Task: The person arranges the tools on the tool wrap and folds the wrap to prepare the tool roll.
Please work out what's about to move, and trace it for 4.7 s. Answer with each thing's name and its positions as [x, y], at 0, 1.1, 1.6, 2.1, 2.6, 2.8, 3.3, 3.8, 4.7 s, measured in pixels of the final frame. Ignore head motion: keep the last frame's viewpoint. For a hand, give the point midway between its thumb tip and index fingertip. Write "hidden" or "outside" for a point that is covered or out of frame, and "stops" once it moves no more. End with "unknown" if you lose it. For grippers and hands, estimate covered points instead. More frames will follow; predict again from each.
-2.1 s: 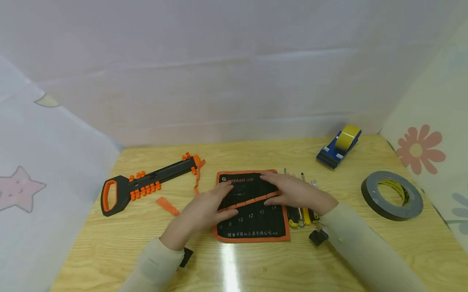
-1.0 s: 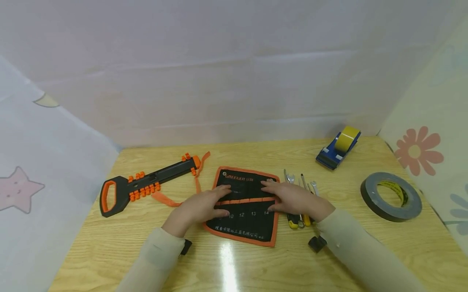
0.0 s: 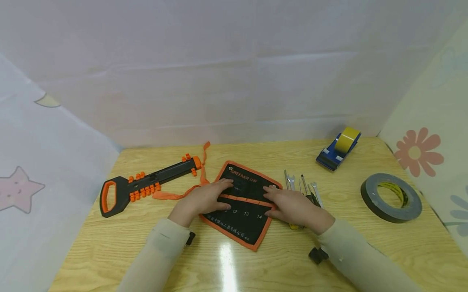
left hand: [226, 196] [217, 210] [218, 212] [219, 211] [220, 208] [221, 206] [224, 201] [227, 199] unknown
right hand: [259, 205] [252, 189] [255, 192] [258, 196] [259, 201] [259, 203] [262, 208] [264, 212] [265, 214]

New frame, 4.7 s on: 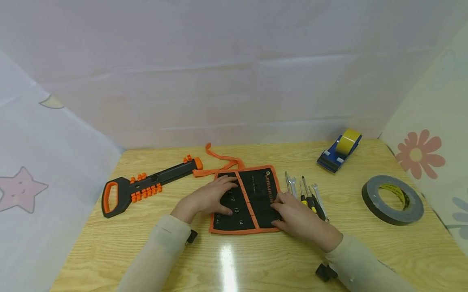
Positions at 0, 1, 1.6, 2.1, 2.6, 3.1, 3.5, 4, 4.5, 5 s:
black-handled screwdriver with yellow end: [288, 184] [288, 184] [288, 184] [288, 184] [288, 184] [289, 204] [292, 200] [298, 189] [296, 193] [297, 203]
right hand: [265, 216] [264, 213] [275, 206] [286, 207] [286, 219] [288, 221] [294, 214] [302, 204] [306, 201] [308, 204]

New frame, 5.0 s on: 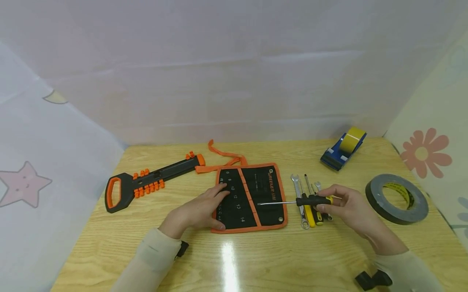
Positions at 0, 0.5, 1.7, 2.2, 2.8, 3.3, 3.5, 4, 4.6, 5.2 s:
black-handled screwdriver with yellow end: [301, 202] [299, 208] [288, 211] [281, 214] [270, 215] [267, 216] [267, 216] [265, 216] stops
right hand: [311, 202] [310, 205] [293, 210] [286, 212] [276, 214] [271, 215] [271, 215] [270, 213] [262, 215] [261, 216]

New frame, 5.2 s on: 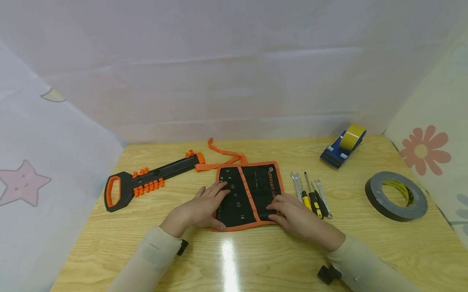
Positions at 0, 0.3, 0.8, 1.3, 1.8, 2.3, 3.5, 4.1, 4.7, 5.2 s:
silver combination wrench: [299, 195] [299, 195] [299, 195] [300, 200] [300, 198] [300, 196] [281, 185] [274, 192] [271, 195] [268, 199]
right hand: [262, 214] [269, 206] [289, 192] [290, 194] [290, 196] [289, 193] [279, 190] [273, 197] [270, 200] [267, 203]

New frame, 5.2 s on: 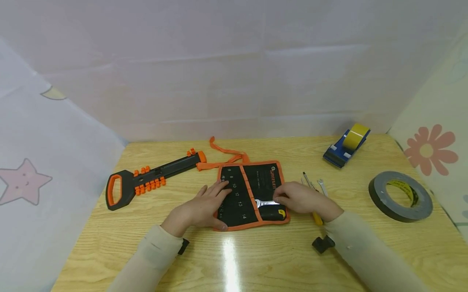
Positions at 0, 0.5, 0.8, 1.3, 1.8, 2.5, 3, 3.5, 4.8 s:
silver combination wrench: [272, 203] [265, 203] [264, 202] [273, 201] [274, 201] [273, 202] [267, 203] [262, 203] [262, 204]
right hand: [269, 202] [262, 202] [260, 201] [275, 199] [287, 202] [284, 204] [274, 205] [265, 205] [292, 201]

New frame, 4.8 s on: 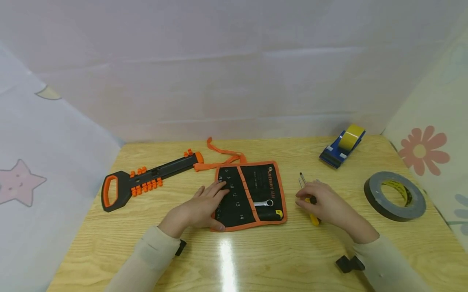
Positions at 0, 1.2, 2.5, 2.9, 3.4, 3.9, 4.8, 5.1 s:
yellow-handled screwdriver: [308, 203] [302, 204] [294, 193] [286, 192] [278, 193] [271, 192] [261, 191] [258, 191]
right hand: [290, 201] [300, 212] [294, 198] [287, 194] [280, 193] [274, 192] [264, 192] [260, 193]

